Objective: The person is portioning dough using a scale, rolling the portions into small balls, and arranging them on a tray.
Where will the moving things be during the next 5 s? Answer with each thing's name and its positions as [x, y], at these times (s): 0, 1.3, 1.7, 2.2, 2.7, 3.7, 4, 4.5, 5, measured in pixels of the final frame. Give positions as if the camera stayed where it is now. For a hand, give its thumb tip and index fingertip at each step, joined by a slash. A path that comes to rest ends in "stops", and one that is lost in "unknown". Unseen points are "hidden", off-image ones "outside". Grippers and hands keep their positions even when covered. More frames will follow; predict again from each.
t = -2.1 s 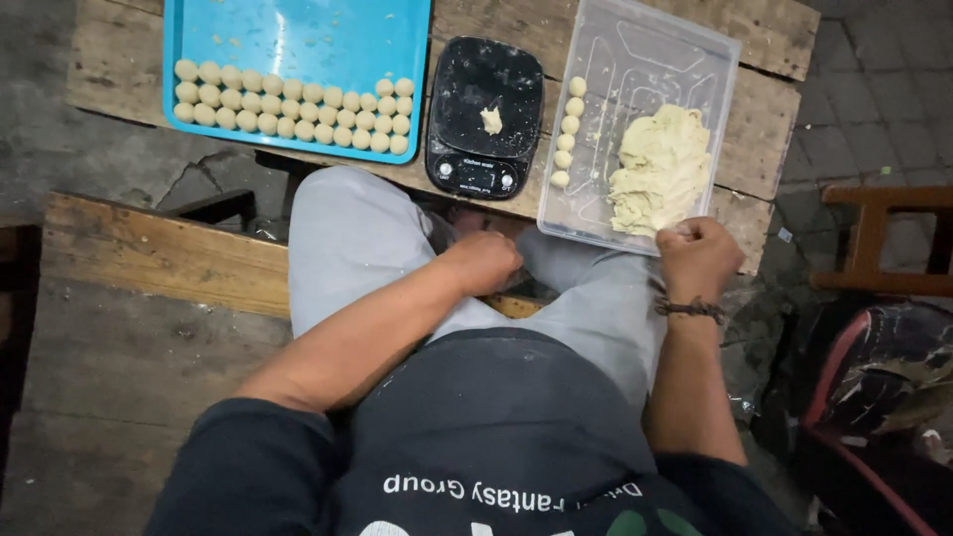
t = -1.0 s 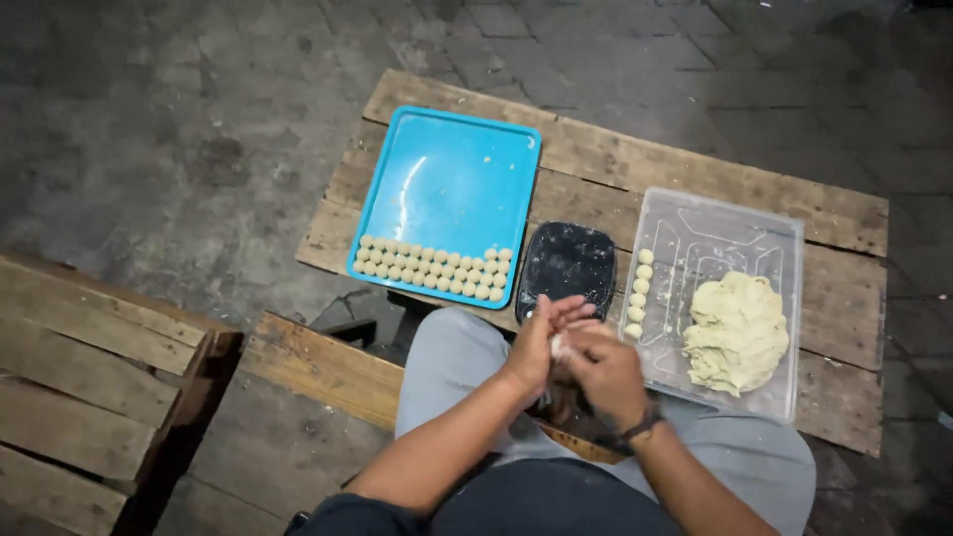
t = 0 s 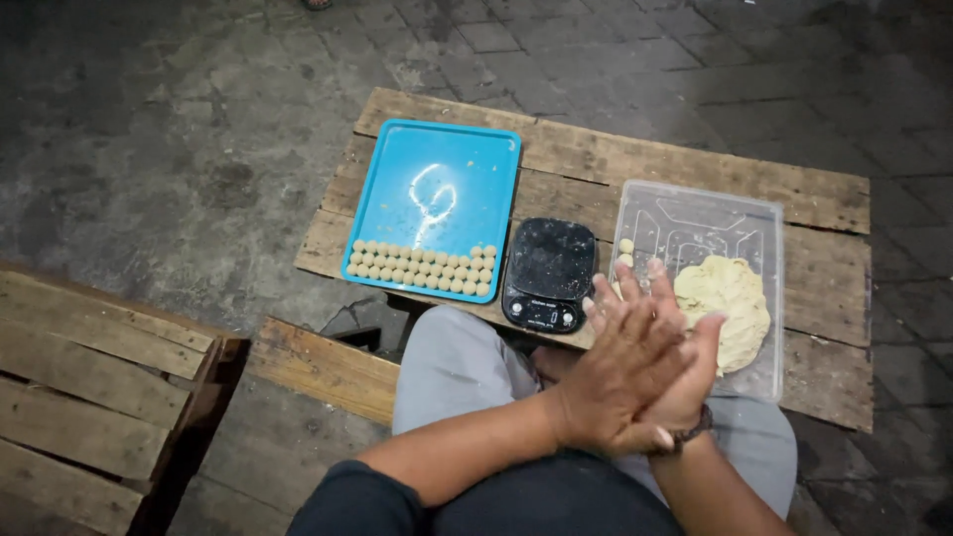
left hand: [665, 430]/[689, 342] [653, 370]/[647, 279] [665, 391]/[670, 304] [638, 357]/[643, 272] [666, 406]/[675, 313] [649, 384]/[656, 298] [591, 318]/[577, 249] [564, 303]/[564, 293] [468, 253]/[467, 261]
right hand: [718, 323]/[649, 262] [679, 319]/[603, 278] [699, 296]/[624, 261] [640, 293]/[580, 276] [688, 307]/[614, 265] [664, 298]/[593, 263] [594, 326]/[565, 314] [636, 309]/[615, 289] [775, 343]/[767, 338]

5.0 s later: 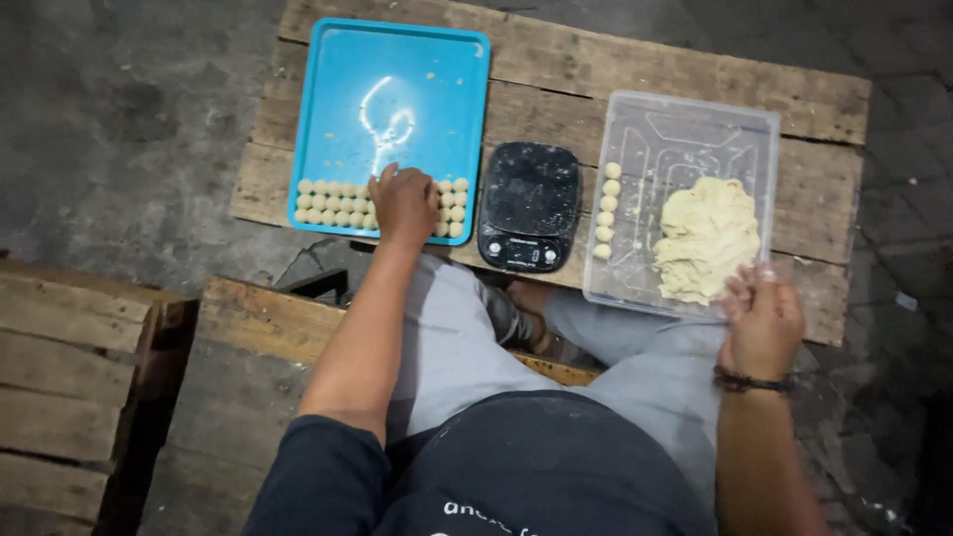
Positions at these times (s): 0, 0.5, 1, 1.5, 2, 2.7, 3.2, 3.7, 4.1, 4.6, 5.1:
small pale dough portion: hidden hidden hidden hidden [705, 284] [536, 206] stops
left hand: [433, 185]/[433, 194] [442, 198]/[441, 179] [544, 283]/[547, 269] [576, 345]/[595, 318] [564, 339]/[592, 316] [564, 351]/[594, 317] [563, 357]/[595, 320] [566, 350]/[596, 321] [564, 352]/[593, 322] [566, 349]/[592, 324] [572, 347]/[590, 323]
right hand: [763, 271]/[755, 265] [729, 290]/[744, 277] [687, 262]/[697, 249] [694, 275]/[694, 254] [695, 288]/[707, 279] [544, 214]/[535, 199] [554, 203]/[547, 191] [588, 211]/[586, 202] [577, 212]/[584, 233] [679, 257]/[691, 242] [690, 279]/[699, 275]

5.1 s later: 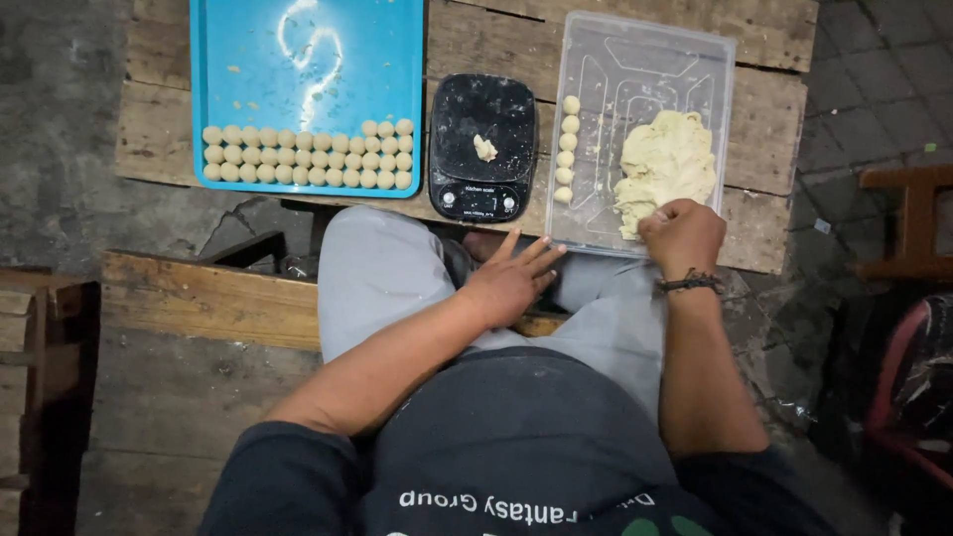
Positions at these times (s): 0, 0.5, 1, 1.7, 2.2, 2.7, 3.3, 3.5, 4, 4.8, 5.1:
small pale dough portion: [484, 147] [482, 148] [484, 199] [536, 236] hidden hidden hidden hidden hidden hidden hidden
left hand: [536, 300]/[553, 274] [536, 318]/[563, 277] [460, 176]/[490, 178] [478, 172]/[484, 151] [636, 373]/[663, 249] [627, 320]/[635, 187] [656, 357]/[678, 220] [647, 339]/[665, 217] [647, 328]/[667, 206] [630, 304]/[642, 175] [614, 271]/[612, 152]
right hand: [647, 221]/[656, 217] [476, 160]/[487, 142] [495, 207]/[500, 188] [544, 236]/[523, 227] [663, 209]/[598, 150] [674, 235]/[564, 169] [666, 216]/[592, 144] [674, 211]/[580, 156] [646, 211]/[551, 178] [652, 203]/[549, 166] [632, 195]/[551, 166]

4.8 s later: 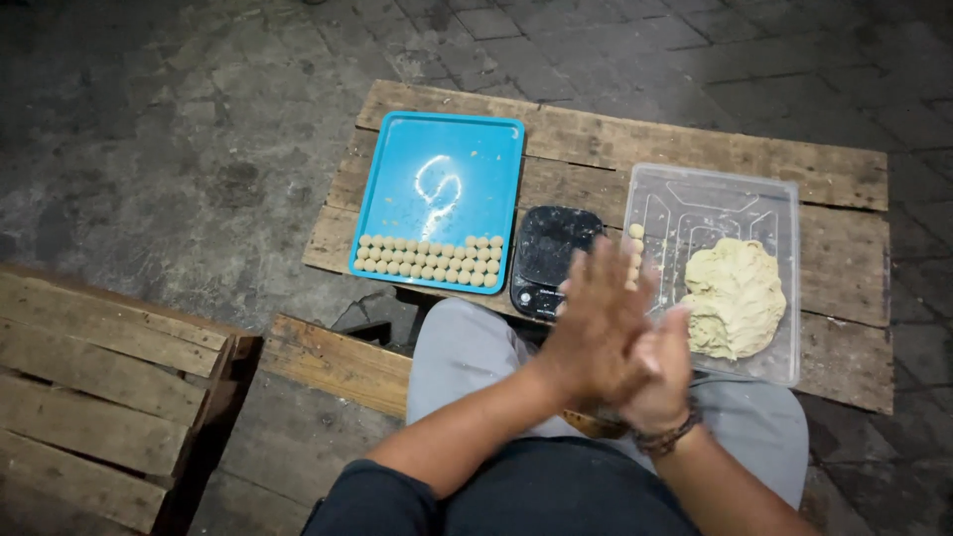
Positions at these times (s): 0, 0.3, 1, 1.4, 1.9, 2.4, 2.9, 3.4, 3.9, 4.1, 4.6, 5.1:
small pale dough portion: hidden hidden hidden hidden hidden hidden hidden hidden hidden [727, 350] [649, 305] [567, 263]
left hand: [657, 374]/[659, 271] [647, 350]/[641, 256] [617, 317]/[602, 237] [621, 335]/[619, 312] [458, 244]/[455, 238] [462, 251]/[457, 243] [598, 342]/[604, 326] [601, 393]/[632, 365] [595, 395]/[627, 365] [594, 395]/[628, 365] [603, 389]/[633, 367] [607, 403]/[636, 362]
right hand: [689, 302]/[601, 269] [669, 294]/[601, 269] [632, 295]/[593, 278] [645, 292]/[600, 280] [711, 319]/[701, 311] [802, 342]/[803, 337] [717, 333]/[725, 315] [730, 343]/[730, 315] [708, 342]/[721, 333] [712, 351]/[727, 344] [645, 313]/[650, 294] [568, 266]/[571, 258]

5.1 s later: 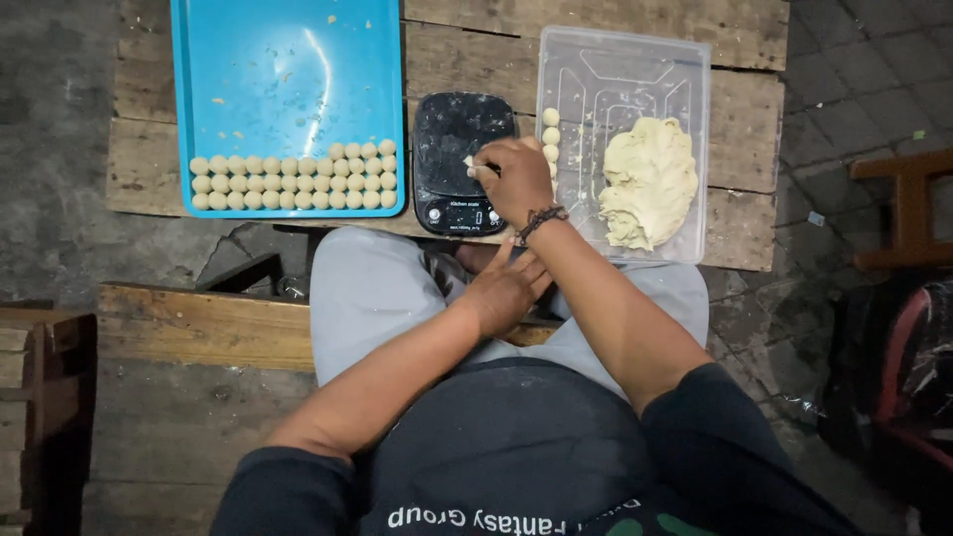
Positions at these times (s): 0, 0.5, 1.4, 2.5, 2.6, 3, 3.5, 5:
small pale dough portion: [472, 164] [472, 165] [472, 165] [470, 162] [469, 162] [472, 163] [472, 163] [498, 223]
left hand: [530, 310]/[555, 265] [530, 308]/[555, 268] [529, 307]/[552, 272] [531, 309]/[554, 270] [531, 309]/[556, 269] [531, 307]/[552, 272] [530, 307]/[553, 276] [442, 174]/[473, 160]
right hand: [474, 168]/[476, 157] [492, 166]/[486, 151] [650, 240]/[654, 231] [476, 167]/[477, 159] [473, 169]/[474, 161] [494, 160]/[490, 146] [507, 162]/[502, 151] [461, 242]/[451, 226]

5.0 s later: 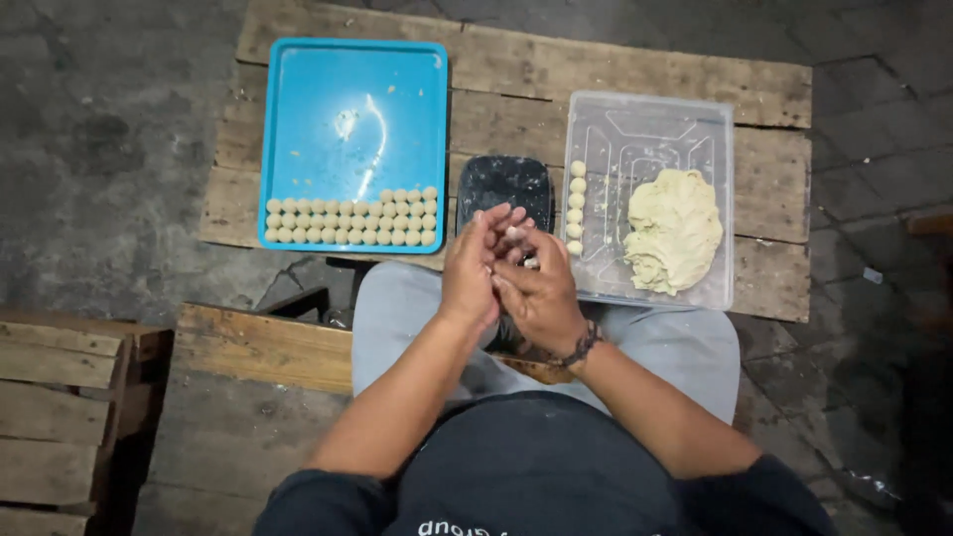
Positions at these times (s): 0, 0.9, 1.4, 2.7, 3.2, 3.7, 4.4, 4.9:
left hand: [479, 217]/[507, 206] [627, 357]/[632, 249] [605, 324]/[587, 207] [611, 298]/[586, 196] [628, 325]/[620, 221] [629, 338]/[631, 246] [538, 277]/[533, 195] [501, 241]/[499, 229]
right hand: [493, 276]/[485, 262] [647, 242]/[584, 192] [678, 295]/[622, 207] [647, 248]/[555, 207] [642, 243]/[554, 209] [632, 244]/[567, 209] [544, 254]/[522, 248] [592, 237]/[552, 216]

